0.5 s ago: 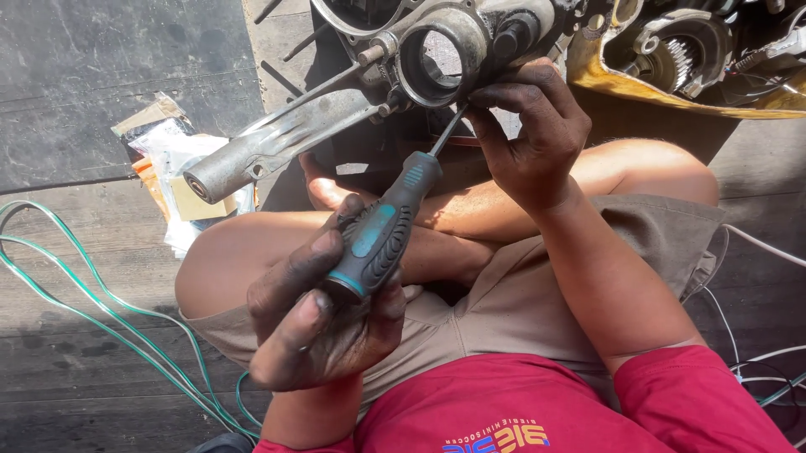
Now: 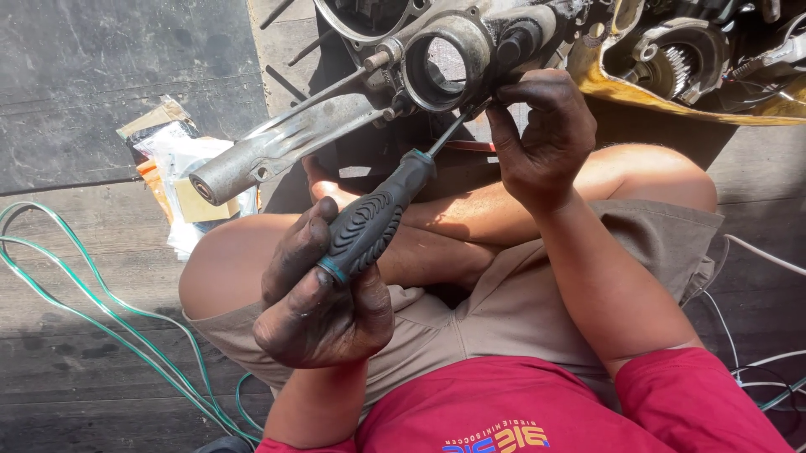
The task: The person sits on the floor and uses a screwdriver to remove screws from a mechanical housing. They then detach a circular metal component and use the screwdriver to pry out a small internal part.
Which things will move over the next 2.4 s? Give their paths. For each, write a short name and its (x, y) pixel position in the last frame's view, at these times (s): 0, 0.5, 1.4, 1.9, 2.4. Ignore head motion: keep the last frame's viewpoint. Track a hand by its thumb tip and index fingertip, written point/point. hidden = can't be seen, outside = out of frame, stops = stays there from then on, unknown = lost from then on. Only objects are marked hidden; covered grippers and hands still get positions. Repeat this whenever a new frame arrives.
black and teal screwdriver: (382, 214) (387, 216) (378, 202) (378, 198) (383, 205)
left hand: (365, 271)/(314, 274) (374, 278)/(325, 277) (384, 263)/(310, 244) (383, 255)/(318, 245) (373, 254)/(325, 256)
right hand: (489, 110)/(506, 96) (465, 109)/(477, 101) (460, 115)/(481, 107) (461, 113)/(480, 107) (404, 162)/(409, 131)

